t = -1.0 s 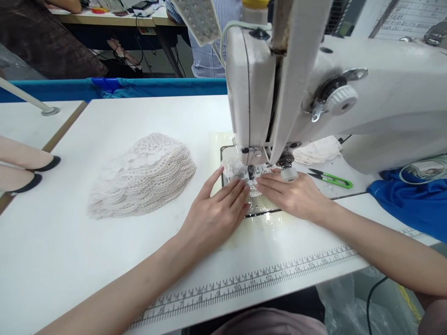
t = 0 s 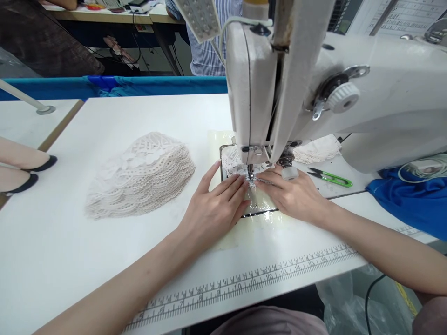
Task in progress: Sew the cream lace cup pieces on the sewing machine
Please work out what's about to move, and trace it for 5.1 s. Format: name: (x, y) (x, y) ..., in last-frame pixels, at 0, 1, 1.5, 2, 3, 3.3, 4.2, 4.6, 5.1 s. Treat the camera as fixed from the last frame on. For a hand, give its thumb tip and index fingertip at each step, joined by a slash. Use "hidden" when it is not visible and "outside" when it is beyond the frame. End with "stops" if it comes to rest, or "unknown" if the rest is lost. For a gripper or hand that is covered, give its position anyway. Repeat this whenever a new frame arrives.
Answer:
cream lace cup piece: (243, 166) (236, 159) (237, 159) (250, 196) (256, 198) (257, 198) (254, 202) (253, 201) (253, 197)
left hand: (249, 199)/(253, 186) (245, 190)/(248, 176) (245, 190)/(249, 173) (244, 193)/(250, 189) (260, 211)/(257, 188) (260, 211)/(257, 188) (239, 209)/(253, 189) (235, 208)/(254, 192) (231, 201)/(253, 187)
right hand: (271, 186)/(258, 182) (271, 182)/(259, 179) (269, 182)/(261, 180) (268, 188)/(256, 188) (267, 185)/(263, 185) (267, 185)/(263, 181) (270, 195)/(259, 200) (270, 196)/(260, 201) (272, 191)/(258, 197)

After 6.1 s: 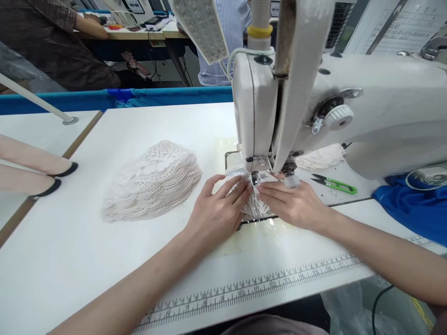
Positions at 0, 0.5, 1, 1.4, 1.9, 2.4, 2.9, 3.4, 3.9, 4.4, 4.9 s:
cream lace cup piece: (254, 195) (254, 185) (249, 179) (246, 176) (245, 174) (239, 168) (238, 177) (250, 213) (257, 220) (264, 224) (262, 218)
left hand: (245, 204)/(257, 192) (249, 205)/(257, 194) (252, 207)/(254, 196) (254, 209)/(258, 195) (254, 207)/(255, 193) (254, 200)/(257, 183) (254, 208)/(254, 192) (232, 214)/(238, 212) (248, 215)/(252, 191) (255, 241)/(260, 194) (250, 207)/(248, 191)
right hand: (271, 198)/(260, 198) (272, 195)/(260, 193) (268, 198)/(261, 195) (269, 197)/(259, 191) (274, 192)/(260, 190) (275, 188)/(261, 186) (279, 187)/(266, 189) (273, 207)/(264, 208) (264, 208)/(263, 209) (269, 196)/(273, 202) (269, 195)/(271, 200)

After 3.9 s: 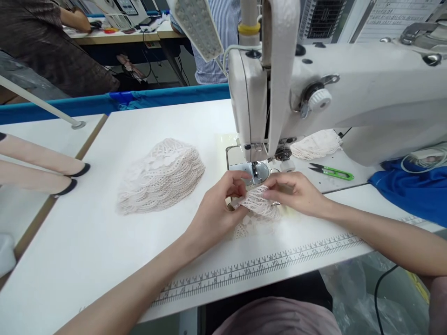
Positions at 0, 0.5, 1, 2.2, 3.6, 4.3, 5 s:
cream lace cup piece: (257, 205) (263, 209) (261, 203) (260, 223) (268, 225) (273, 213) (266, 194)
left hand: (248, 201)/(251, 179) (256, 223)/(260, 183) (250, 193)/(248, 180) (251, 199)/(249, 197) (249, 198)/(258, 195) (255, 196)/(256, 193) (260, 200)/(260, 185)
right hand: (262, 194)/(262, 195) (267, 182)/(271, 188) (267, 182)/(269, 187) (260, 202)/(255, 195) (271, 204)/(266, 210) (263, 186)/(261, 190) (264, 184)/(266, 176)

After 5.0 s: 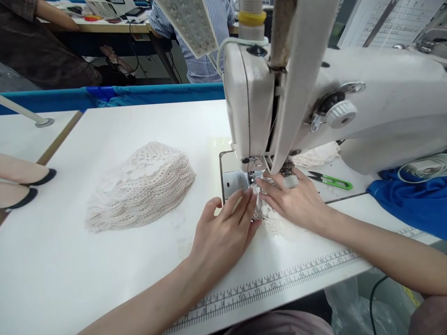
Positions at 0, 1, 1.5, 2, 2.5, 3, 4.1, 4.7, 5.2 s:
cream lace cup piece: (264, 207) (265, 203) (262, 195) (261, 182) (261, 183) (261, 180) (259, 186) (260, 183) (258, 178)
left hand: (258, 214)/(258, 196) (260, 212)/(259, 193) (260, 212)/(260, 192) (260, 200)/(262, 193) (252, 188)/(258, 198) (256, 193)/(257, 194) (254, 210)/(257, 198) (252, 205)/(254, 194) (251, 200)/(251, 192)
right hand: (263, 195)/(263, 185) (265, 189)/(265, 184) (264, 207)/(264, 198) (269, 190)/(267, 189) (265, 193)/(262, 189) (264, 192)/(262, 189) (267, 201)/(262, 204) (261, 205)/(256, 193) (261, 203)/(257, 192)

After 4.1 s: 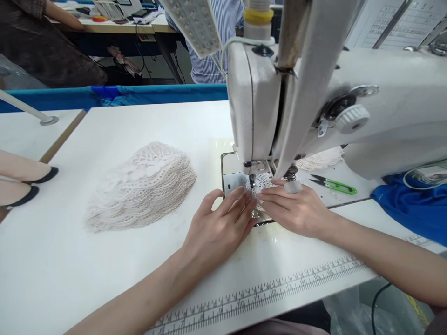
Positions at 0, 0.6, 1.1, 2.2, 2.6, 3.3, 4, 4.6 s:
cream lace cup piece: (261, 189) (261, 186) (260, 181) (257, 180) (254, 180) (261, 202) (249, 194) (247, 194)
left hand: (255, 214)/(258, 201) (254, 208)/(255, 197) (252, 203)/(252, 195) (252, 200)/(253, 184) (253, 200)/(252, 183) (251, 211)/(242, 211) (252, 212)/(253, 194) (254, 216)/(257, 195)
right hand: (269, 205)/(263, 207) (262, 209)/(258, 197) (262, 206)/(259, 195) (262, 203)/(256, 190) (261, 203)/(257, 189) (278, 184)/(277, 189) (274, 202)/(258, 203) (279, 200)/(262, 201)

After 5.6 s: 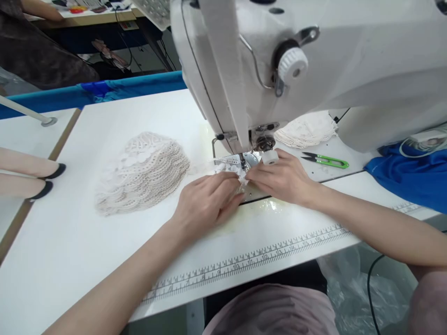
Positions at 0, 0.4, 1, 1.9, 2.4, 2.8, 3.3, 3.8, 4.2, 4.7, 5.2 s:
cream lace cup piece: (236, 175) (239, 173) (240, 172) (237, 170) (234, 168) (231, 165) (231, 162) (228, 163) (227, 160) (223, 153) (220, 173)
left hand: (243, 195)/(243, 184) (248, 173)/(247, 165) (241, 194)/(249, 182) (239, 189)/(247, 177) (238, 187)/(247, 177) (238, 186)/(245, 176) (238, 187)/(249, 176) (240, 193)/(247, 181) (239, 189)/(245, 175) (234, 181)/(240, 168) (205, 181)/(213, 189)
right hand: (254, 174)/(249, 177) (251, 164)/(251, 165) (255, 184)/(253, 189) (250, 189)/(248, 183) (251, 186)/(250, 179) (250, 185)/(248, 177) (258, 174)/(250, 173) (262, 173)/(248, 174) (262, 172)/(246, 171) (266, 169)/(252, 171) (256, 184)/(236, 176)

